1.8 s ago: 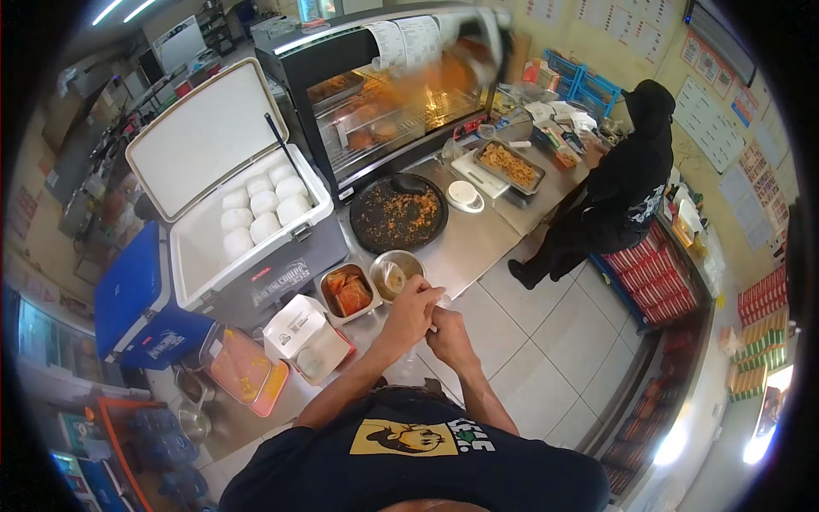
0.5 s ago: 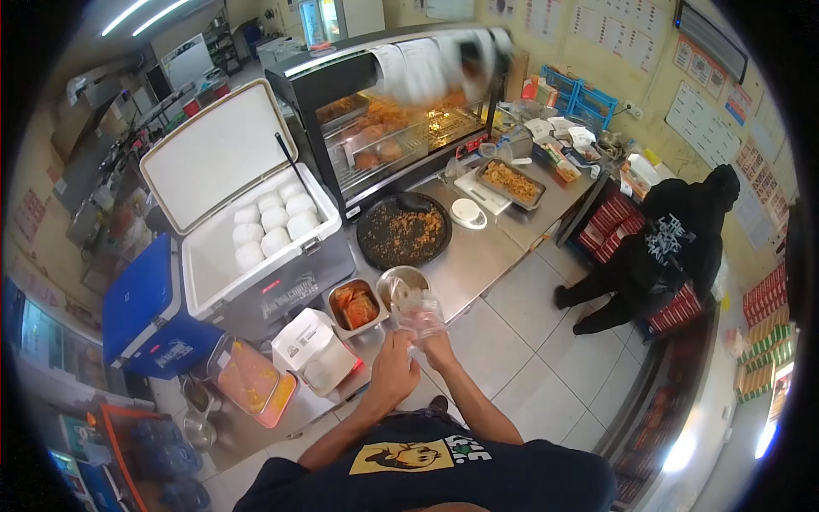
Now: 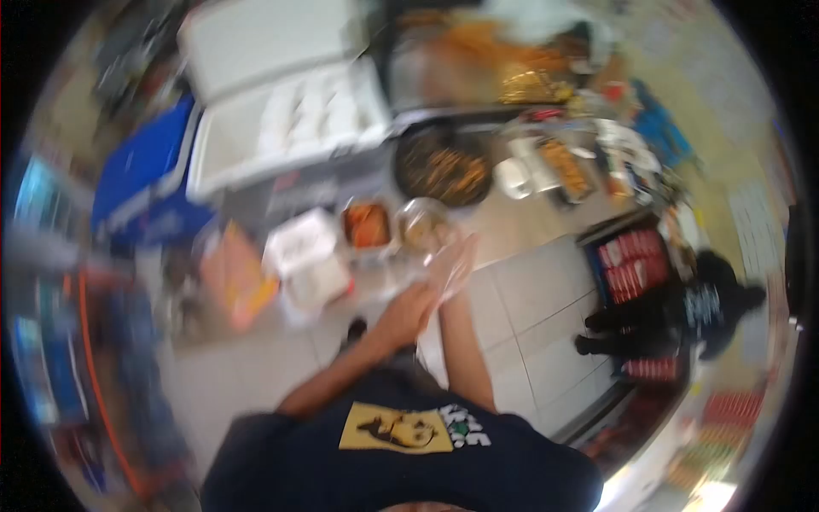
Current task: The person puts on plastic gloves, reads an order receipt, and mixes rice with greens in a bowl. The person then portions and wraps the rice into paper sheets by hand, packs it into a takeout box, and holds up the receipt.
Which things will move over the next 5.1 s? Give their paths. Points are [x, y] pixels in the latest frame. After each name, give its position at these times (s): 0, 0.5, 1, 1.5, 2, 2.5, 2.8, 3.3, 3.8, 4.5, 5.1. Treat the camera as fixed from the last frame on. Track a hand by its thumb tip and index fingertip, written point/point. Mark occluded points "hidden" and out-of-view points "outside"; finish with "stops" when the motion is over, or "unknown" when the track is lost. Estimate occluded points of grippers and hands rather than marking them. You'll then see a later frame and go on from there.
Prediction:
white and red takeout box: [308, 262] [307, 264] [316, 287] [510, 218] stops
long printed order receipt: [516, 16] [516, 16] [516, 16] [516, 16] [516, 16] [516, 16] [516, 16] [516, 16] [516, 16] [522, 17] [535, 37]
left hand: [435, 307]/[434, 301] [294, 292]/[287, 289] [303, 312]/[293, 308] [497, 240]/[489, 225] [496, 236]/[492, 239] [703, 74]/[679, 27] [686, 91]/[667, 50] [664, 73]/[646, 32] [433, 257]/[414, 268] [388, 257]/[389, 281] [453, 183]/[444, 191]
right hand: [475, 241]/[453, 224] [343, 281]/[348, 273] [386, 290]/[374, 283] [546, 238]/[545, 234] [557, 174]/[553, 177] [527, 70]/[525, 63] [530, 63]/[530, 53] [554, 41]/[557, 32] [539, 51]/[539, 46] [534, 13]/[533, 13] [549, 37]/[547, 38]

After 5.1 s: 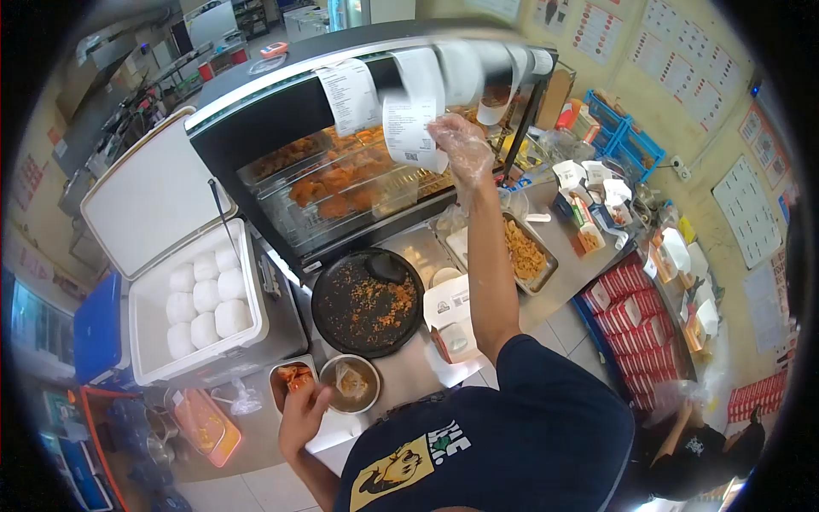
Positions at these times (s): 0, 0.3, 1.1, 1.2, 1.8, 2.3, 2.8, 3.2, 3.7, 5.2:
long printed order receipt: [415, 131] [431, 211] [431, 215] [433, 214] [438, 220] [430, 212] [429, 214] [431, 219] [431, 216] [447, 221]
left hand: [330, 393]/[326, 397] [402, 184]/[430, 191] [405, 141]/[447, 133] [405, 137]/[449, 130] [421, 128]/[456, 102] [410, 107]/[453, 84] [403, 103]/[449, 77] [402, 102]/[449, 74] [408, 105]/[453, 76] [439, 97]/[501, 99]
right hand: [431, 129]/[430, 130] [464, 202]/[460, 201] [452, 286]/[444, 282] [454, 287]/[445, 283] [457, 294]/[447, 288] [453, 305]/[447, 295] [452, 311]/[445, 301] unknown

